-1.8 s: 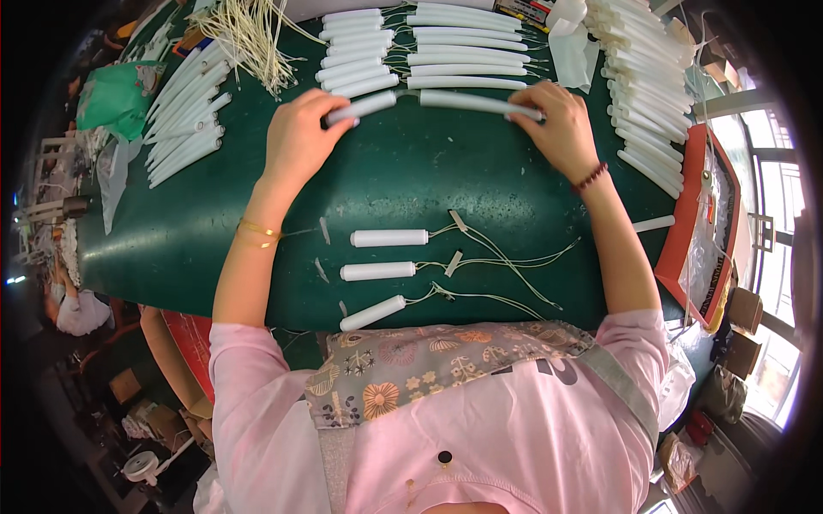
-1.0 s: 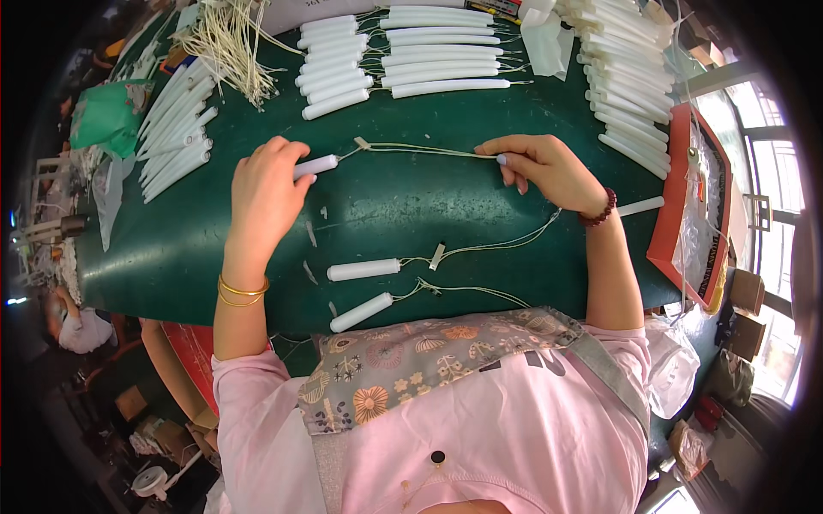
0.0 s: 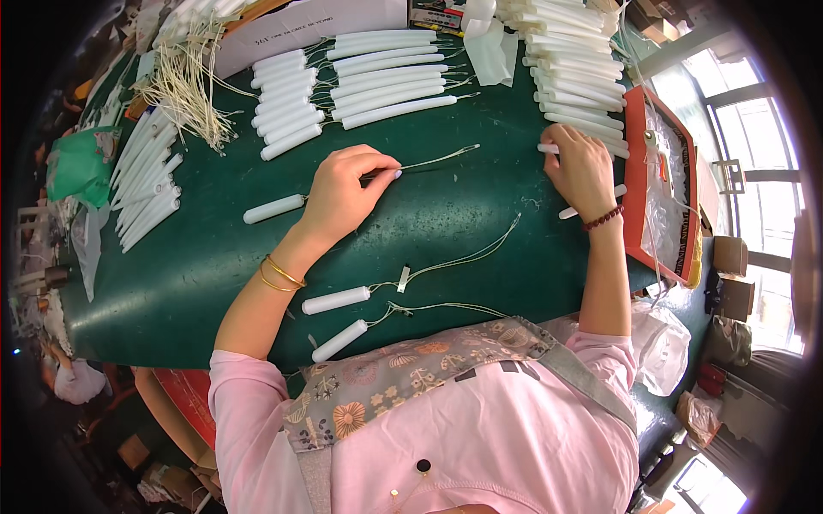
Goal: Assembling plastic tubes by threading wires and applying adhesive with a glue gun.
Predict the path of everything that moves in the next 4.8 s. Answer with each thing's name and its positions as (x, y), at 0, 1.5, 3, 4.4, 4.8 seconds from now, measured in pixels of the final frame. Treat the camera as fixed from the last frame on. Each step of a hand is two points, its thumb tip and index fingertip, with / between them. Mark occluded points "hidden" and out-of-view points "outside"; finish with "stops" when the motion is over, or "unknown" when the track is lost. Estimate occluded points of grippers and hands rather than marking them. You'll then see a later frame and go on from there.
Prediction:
short white tube with wires: (274, 208) (286, 209) (305, 196) (294, 159) (294, 159)
long white tube: (581, 152) (406, 147) (407, 156) (395, 121) (395, 121)
short white tube with wires: (336, 301) (336, 301) (336, 301) (271, 193) (277, 185)
left hand: (394, 172)/(393, 168) (338, 176)/(337, 167) (347, 183)/(347, 163) (369, 205)/(380, 168) (406, 192)/(409, 174)
right hand: (556, 147)/(549, 130) (460, 145)/(452, 141) (455, 147)/(452, 134) (473, 197)/(464, 177) (477, 172)/(474, 164)

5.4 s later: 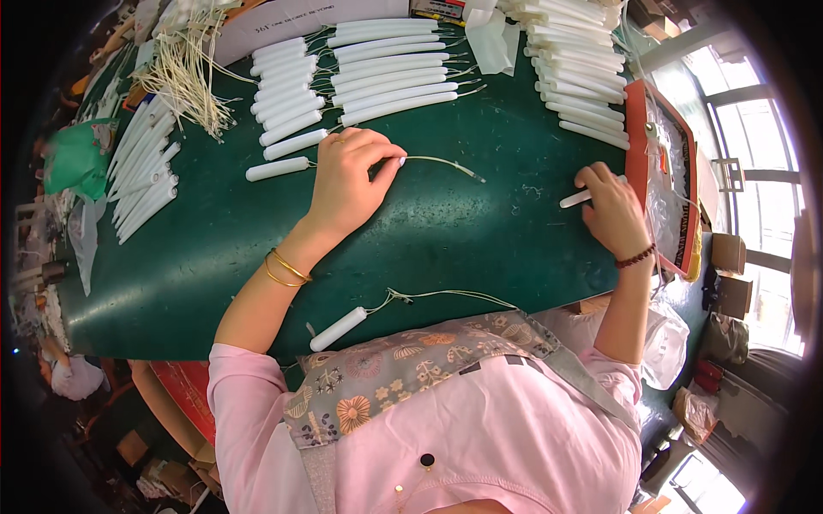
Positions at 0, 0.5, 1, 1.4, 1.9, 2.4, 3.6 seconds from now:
short white tube with wires: (278, 168) (280, 167) (281, 170) (271, 172) (281, 181) (283, 181) (292, 159)
long white tube: (594, 193) (575, 153) (446, 146) (426, 142) (434, 145) (428, 144) (403, 114)
short white tube with wires: (338, 329) (338, 329) (338, 329) (338, 329) (338, 329) (338, 329) (334, 277)
left hand: (398, 159)/(398, 159) (387, 146)/(389, 140) (355, 172)/(353, 141) (342, 164)/(347, 153) (351, 162)/(349, 153) (347, 160)/(346, 150) (326, 286)/(319, 273)
right hand: (589, 201)/(581, 180) (607, 161)/(622, 146) (481, 140)/(476, 128) (463, 150)/(459, 133) (467, 146)/(463, 128) (468, 147)/(463, 133) (434, 262)/(435, 254)

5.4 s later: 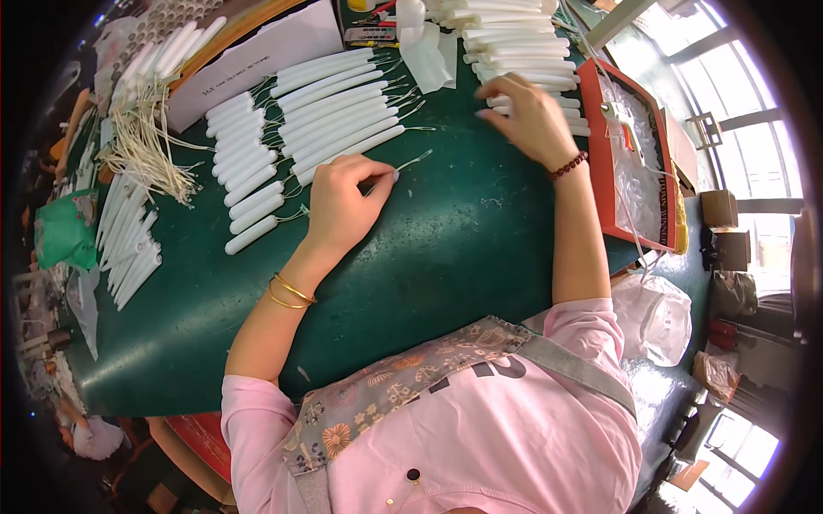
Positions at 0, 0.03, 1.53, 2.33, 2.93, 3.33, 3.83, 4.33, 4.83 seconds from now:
short white tube with wires: (252, 234) (252, 233) (250, 238) (262, 236) (262, 237) (263, 237) (262, 237) (264, 243) (262, 208)
long white tube: (540, 116) (542, 116) (388, 171) (394, 159) (401, 162) (395, 162) (387, 165) (383, 178) (360, 151)
left hand: (393, 178)/(391, 177) (394, 175)/(392, 173) (315, 218)/(312, 209) (316, 205)/(326, 194) (317, 197)/(323, 193) (313, 203)/(323, 194) (319, 200)/(317, 199) (320, 206)/(320, 203) (274, 226)/(258, 205)
right hand: (475, 127)/(470, 113) (494, 117)/(489, 102) (440, 158)/(425, 142) (433, 151)/(428, 143) (432, 154)/(427, 145) (434, 154)/(426, 138) (429, 152)/(426, 146) (430, 162)/(423, 150) (408, 140)/(409, 127)

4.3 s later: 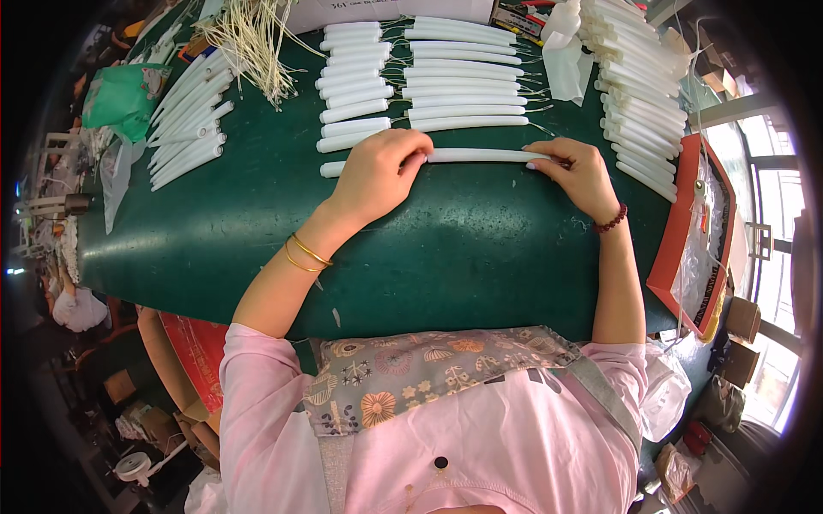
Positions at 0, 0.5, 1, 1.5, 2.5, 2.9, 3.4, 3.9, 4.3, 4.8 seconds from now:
short white tube with wires: (350, 168) (357, 134) hidden hidden hidden hidden hidden hidden hidden hidden
long white tube: (486, 155) (476, 121) hidden hidden hidden hidden hidden hidden hidden hidden
bunch of short wired white tubes: hidden hidden outside outside outside outside (348, 295) (356, 294) stops
short white tube with wires: hidden hidden hidden hidden hidden hidden hidden (352, 239) (324, 183) (315, 180)
left hand: (422, 156)/(425, 152) (364, 157)/(359, 129) (262, 51)/(253, 41) (235, 56)/(227, 46) (286, 66)/(304, 49) (223, 45)/(267, 32) (369, 256)/(386, 239) (384, 255)/(407, 228) (353, 197)/(348, 177) (435, 210)/(439, 199)
right hand: (537, 160)/(533, 146) (525, 130)/(531, 119) (362, 31)/(371, 35) outside unknown

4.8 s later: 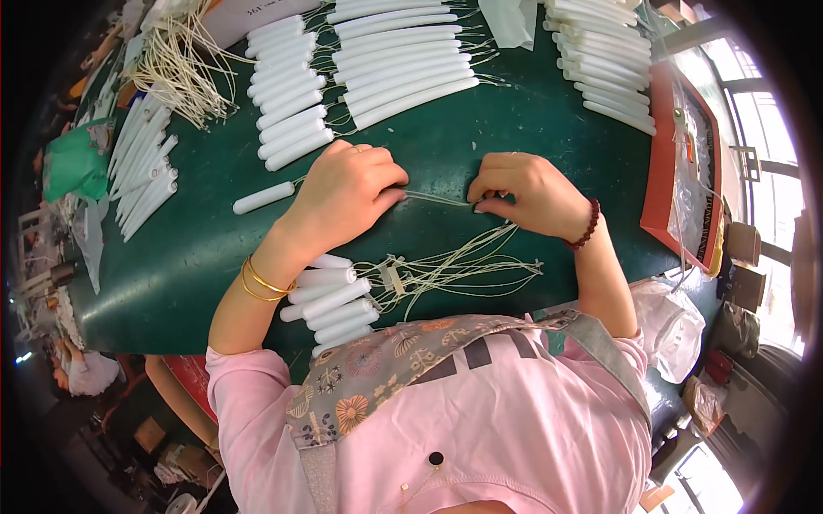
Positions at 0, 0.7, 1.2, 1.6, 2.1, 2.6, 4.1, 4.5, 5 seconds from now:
short white tube with wires: (264, 198) (269, 201) (276, 199) (275, 200) (274, 197) (285, 193) (300, 172) stops
long white tube: (620, 117) (620, 117) (621, 101) (615, 116) (485, 130) (439, 147) (421, 113) stops
short white tube with wires: hidden hidden hidden hidden hidden hidden (327, 276) (287, 211) (289, 194)
left hand: (396, 198)/(397, 186) (396, 175)/(394, 168) (405, 158)/(400, 152) (405, 159)/(401, 154) (386, 161)/(384, 142) (351, 172)/(351, 158) (342, 294)/(340, 260) (309, 218)/(309, 201) (398, 167)/(401, 147)
right hand: (485, 209)/(477, 196) (492, 150)/(495, 132) (590, 92)/(589, 68) (570, 104)/(564, 80) (463, 154)/(443, 118) (476, 154)/(466, 134) (415, 269)/(425, 250) (471, 187)/(448, 182) (510, 128)/(485, 115)

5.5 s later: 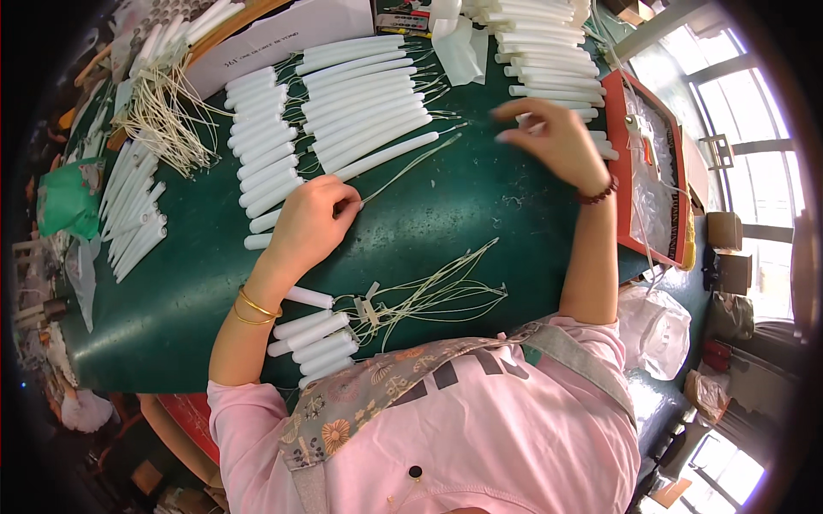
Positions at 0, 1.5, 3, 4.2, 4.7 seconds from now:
short white tube with wires: (271, 239) (272, 236) (301, 230) hidden hidden
long white tube: (574, 139) (401, 184) (408, 176) (383, 167) (383, 167)
short white tube with wires: (318, 332) (318, 332) (318, 332) (314, 323) (303, 284)
left hand: (356, 203)/(354, 200) (331, 228)/(330, 209) (342, 228)/(330, 204) (316, 324)/(309, 307) (308, 297)/(306, 278)
right hand: (514, 140)/(506, 118) (452, 171)/(442, 159) (457, 166)/(449, 153) (405, 308)/(409, 294) (392, 269)/(384, 254)

